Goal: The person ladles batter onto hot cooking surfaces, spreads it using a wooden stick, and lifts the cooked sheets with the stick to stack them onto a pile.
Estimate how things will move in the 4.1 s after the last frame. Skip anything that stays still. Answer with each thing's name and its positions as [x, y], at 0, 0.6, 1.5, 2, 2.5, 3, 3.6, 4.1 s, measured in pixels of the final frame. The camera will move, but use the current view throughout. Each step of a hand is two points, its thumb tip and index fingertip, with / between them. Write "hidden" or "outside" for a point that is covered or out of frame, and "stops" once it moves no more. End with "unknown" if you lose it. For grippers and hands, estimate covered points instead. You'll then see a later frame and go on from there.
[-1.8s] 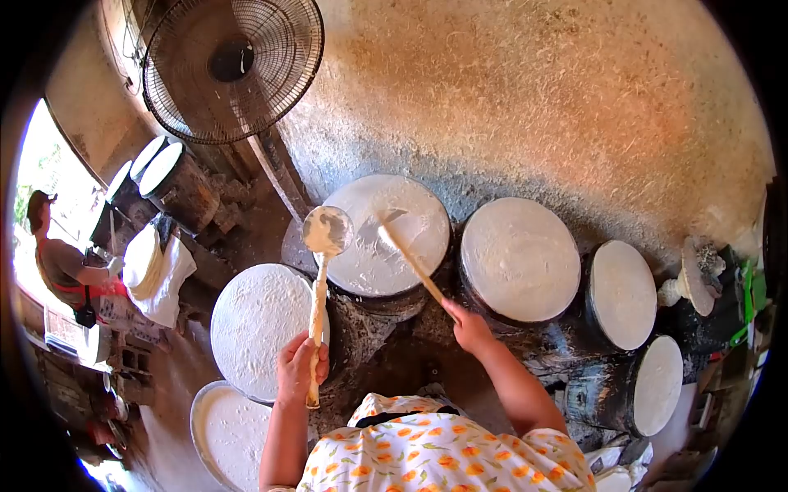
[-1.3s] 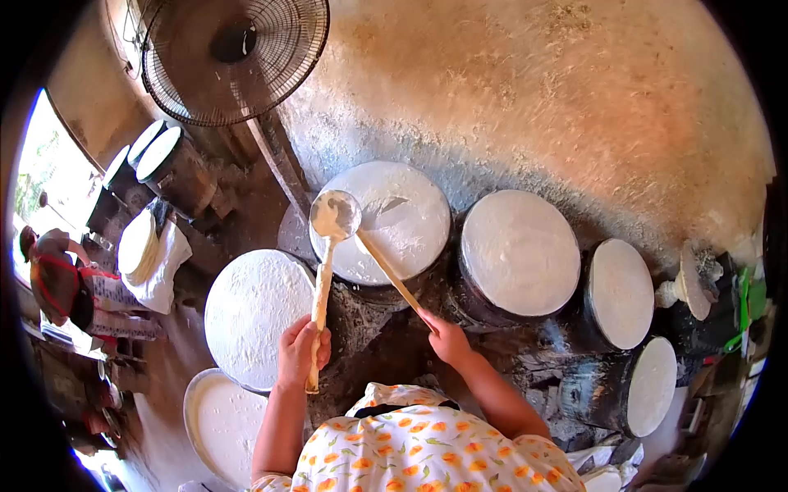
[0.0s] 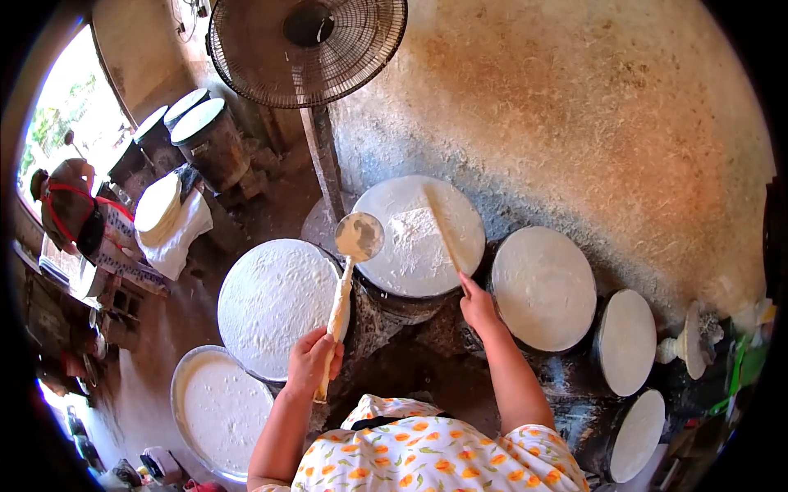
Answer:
metal ladle with batter-coated handle: [343, 293] [367, 284] [285, 304] [298, 329] [168, 403] [235, 449] [242, 444] [242, 444]
flat wooden stick: [445, 240] [426, 297] [405, 288] [420, 287] [453, 266] [309, 336] [305, 366] [294, 338]
left hand: [330, 336]/[337, 346] [362, 311]/[369, 318] [292, 340]/[300, 342] [294, 343]/[311, 341] [190, 449]/[192, 427] [243, 456]/[246, 454] [258, 451]/[261, 450] [261, 449]/[265, 448]
right hand: [467, 297]/[462, 273] [448, 349]/[443, 321] [448, 353]/[437, 328] [465, 367]/[453, 342] [479, 328]/[473, 304] [387, 381]/[361, 365] [382, 413]/[355, 397] [362, 383]/[333, 370]

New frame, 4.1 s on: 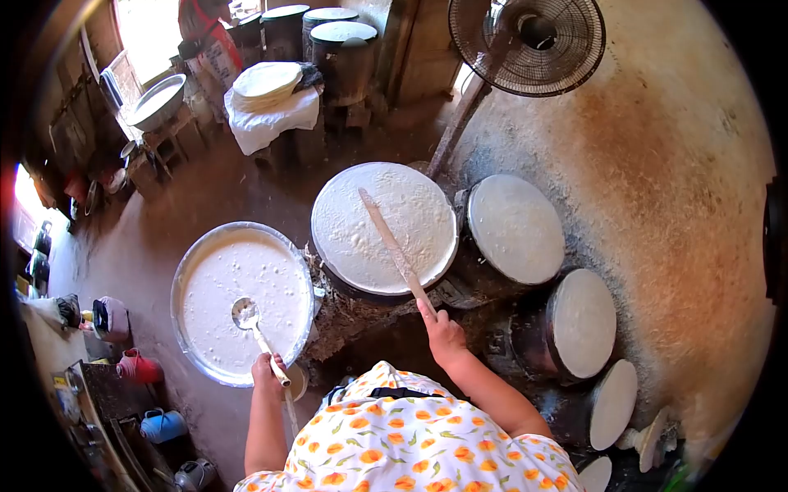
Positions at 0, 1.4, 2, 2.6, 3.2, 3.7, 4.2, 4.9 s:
metal ladle with batter-coated handle: [259, 337] [263, 341] [267, 340] [267, 334] [275, 341] stops
flat wooden stick: [398, 255] [397, 255] [387, 285] [470, 291] [452, 330] [471, 328] [506, 417] outside
round thin cooked sheet: [384, 228] [384, 228] [384, 228] [384, 228] [393, 224] [372, 130] [469, 370] outside
left hand: [267, 353]/[272, 353] [272, 358]/[279, 359] [278, 356]/[285, 356] [295, 350]/[293, 348] [396, 282]/[393, 267] [354, 142]/[350, 145] [481, 366]/[485, 370] outside
right hand: [436, 324]/[422, 299] [437, 320]/[423, 299] [441, 345]/[424, 326] [480, 353]/[479, 337] [481, 401]/[479, 377] [463, 413]/[475, 386] [457, 471]/[479, 457] outside

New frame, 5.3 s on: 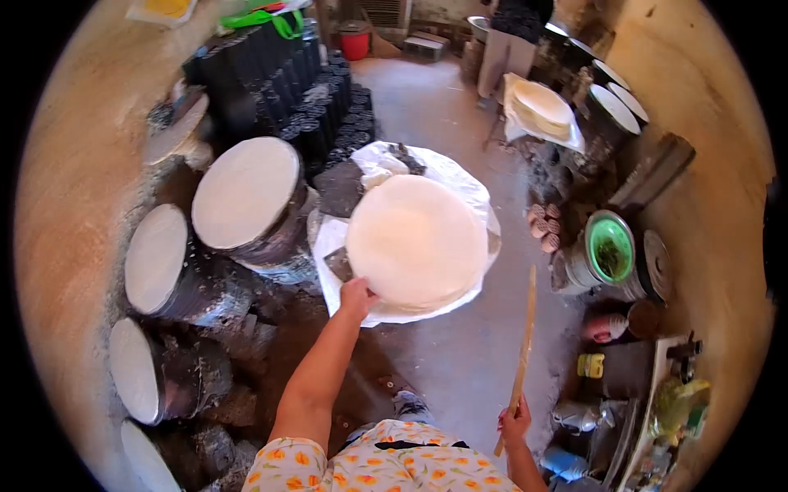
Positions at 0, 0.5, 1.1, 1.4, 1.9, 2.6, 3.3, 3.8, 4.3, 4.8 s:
flat wooden stick: [523, 354] [321, 226] [204, 307] [175, 476] outside outside outside outside outside outside
left hand: [368, 278]/[372, 278] [285, 434]/[285, 428] outside outside outside unknown
right hand: [507, 412]/[521, 391] [385, 276]/[363, 256] [245, 322]/[220, 309] [200, 464]/[187, 471] outside outside outside outside [203, 486]/outside outside

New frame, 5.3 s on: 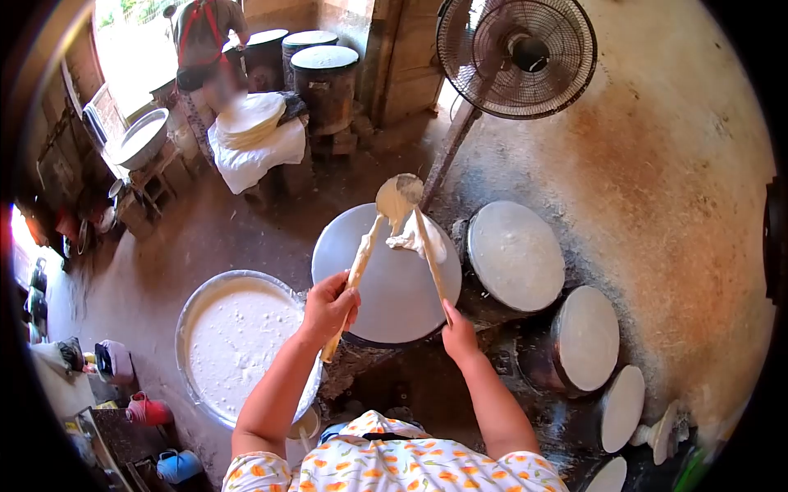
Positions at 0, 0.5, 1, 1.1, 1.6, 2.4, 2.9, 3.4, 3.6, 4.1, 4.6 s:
metal ladle with batter-coated handle: [367, 248] [335, 238] [330, 266] [329, 264] [331, 257] [301, 278] [289, 310] [295, 333] [303, 337] [306, 348] [276, 357]
flat wooden stick: [433, 264] [433, 285] [388, 290] [429, 284] [396, 281] [387, 291] [396, 304] [401, 284] [392, 300] [421, 331] [409, 349]
left hand: [355, 289]/[361, 279] [321, 281]/[333, 284] [321, 306]/[329, 313] [320, 306]/[328, 312] [315, 308]/[329, 304] [298, 330]/[309, 319] [291, 362]/[300, 348] [304, 383]/[308, 367] [312, 385]/[316, 370] [313, 395]/[319, 380] [274, 401]/[284, 388]
right hand: [450, 327]/[446, 303] [442, 342]/[441, 317] [427, 340]/[416, 316] [443, 329]/[438, 305] [440, 332]/[429, 312] [441, 327]/[422, 309] [467, 332]/[446, 319] [467, 314]/[449, 301] [467, 317]/[445, 305] [490, 354]/[472, 344] [447, 402]/[432, 391]

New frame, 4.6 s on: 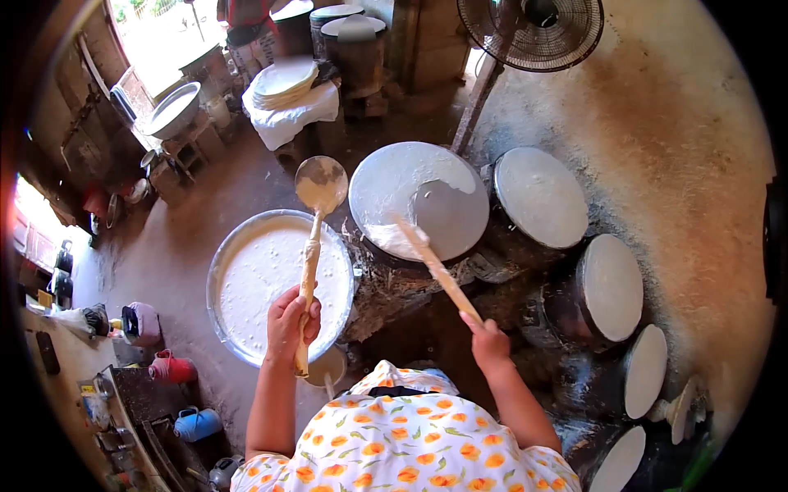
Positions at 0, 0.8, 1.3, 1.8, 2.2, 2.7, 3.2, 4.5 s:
metal ladle with batter-coated handle: [311, 251] [331, 244] [367, 227] [372, 224] [366, 230] [388, 227] [401, 225] [388, 240]
flat wooden stick: [438, 271] [476, 252] [483, 235] [475, 187] [462, 195] [444, 220] [468, 210] [469, 220]
left hand: [304, 296]/[315, 285] [316, 292]/[328, 282] [338, 280]/[349, 272] [342, 284]/[348, 272] [337, 293]/[343, 281] [351, 286]/[359, 276] [367, 286]/[374, 289] [342, 300]/[363, 288]
right hand: [475, 329]/[460, 315] [484, 324]/[479, 303] [502, 298]/[494, 283] [501, 239]/[493, 224] [496, 254]/[489, 230] [490, 277]/[478, 254] [490, 261]/[482, 238] [489, 287]/[485, 259]

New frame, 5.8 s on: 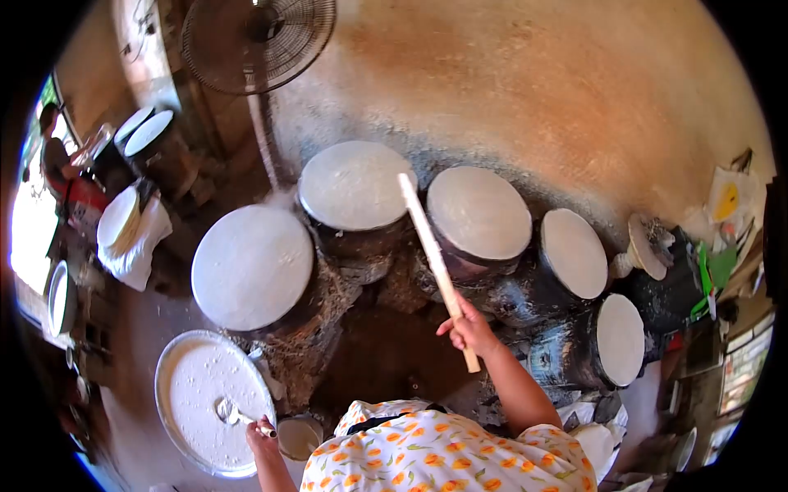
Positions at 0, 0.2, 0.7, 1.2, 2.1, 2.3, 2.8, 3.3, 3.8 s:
metal ladle with batter-coated handle: [243, 418] [255, 415] [272, 408] hidden hidden hidden hidden hidden hidden
flat wooden stick: [438, 268] [502, 255] [500, 247] [558, 323] [621, 391] [609, 424] [589, 423] [586, 436] [571, 489]
round thin cooked sheet: [621, 338] [621, 338] [621, 338] [621, 338] [621, 338] [621, 338] [619, 339] [622, 331] [639, 404]
left hand: [252, 421]/[260, 417] [270, 412]/[276, 410] [310, 378]/[318, 376] [370, 308]/[371, 309] [536, 346]/[536, 348] [569, 343]/[567, 345] [610, 368]/[613, 362] [638, 335]/[637, 334] [669, 398]/[670, 399]
right hand: [454, 321]/[452, 291] [506, 297]/[509, 270] [511, 300]/[507, 276] [541, 379]/[553, 356] [596, 428]/[611, 413] [588, 451]/[599, 439] [568, 457]/[577, 445] [555, 468]/[566, 459] outside

